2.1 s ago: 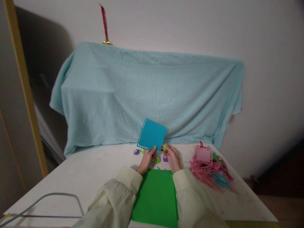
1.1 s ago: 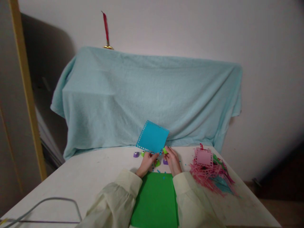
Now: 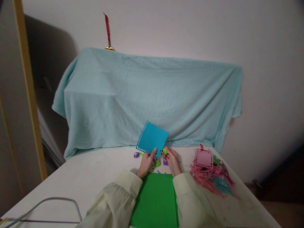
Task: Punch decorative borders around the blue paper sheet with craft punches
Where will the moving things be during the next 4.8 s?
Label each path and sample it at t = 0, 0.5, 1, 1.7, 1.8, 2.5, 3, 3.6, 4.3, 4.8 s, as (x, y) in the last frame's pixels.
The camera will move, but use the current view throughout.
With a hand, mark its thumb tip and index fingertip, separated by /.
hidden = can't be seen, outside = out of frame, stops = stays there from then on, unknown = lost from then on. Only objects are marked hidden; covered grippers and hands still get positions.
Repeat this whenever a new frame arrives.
blue paper sheet: (152, 139) (155, 139) (156, 139) (157, 139) (158, 140) stops

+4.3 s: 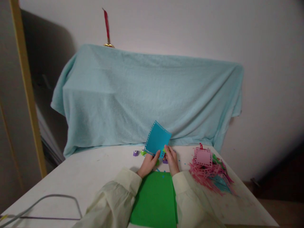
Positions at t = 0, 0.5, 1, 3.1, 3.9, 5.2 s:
blue paper sheet: (157, 139) (158, 140) (158, 140) (158, 141) (156, 139) (149, 137)
lime green craft punch: (165, 150) (166, 150) (166, 150) (170, 149) (175, 149) (170, 149)
left hand: (160, 152)/(163, 151) (160, 152)/(162, 155) (161, 153)/(163, 152) (161, 152)/(163, 152) (159, 151)/(159, 157) (154, 148)/(153, 155)
right hand: (167, 147)/(164, 150) (168, 147)/(166, 150) (166, 148)/(164, 151) (172, 146)/(169, 149) (181, 146)/(171, 150) (176, 144)/(164, 150)

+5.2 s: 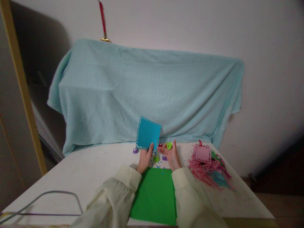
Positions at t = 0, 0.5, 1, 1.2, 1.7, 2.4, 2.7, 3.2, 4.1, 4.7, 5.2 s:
lime green craft punch: (170, 146) (169, 148) (165, 150) (163, 151) (168, 150) (164, 150) (166, 150) (165, 150) stops
right hand: (175, 141)/(164, 147) (165, 146)/(164, 150) (162, 147)/(160, 153) (160, 148)/(159, 154) (164, 146)/(163, 149) (161, 148)/(160, 150) (162, 148)/(161, 150) (162, 148)/(161, 150) (161, 148)/(160, 149) (160, 148)/(160, 152) (160, 149)/(158, 153)

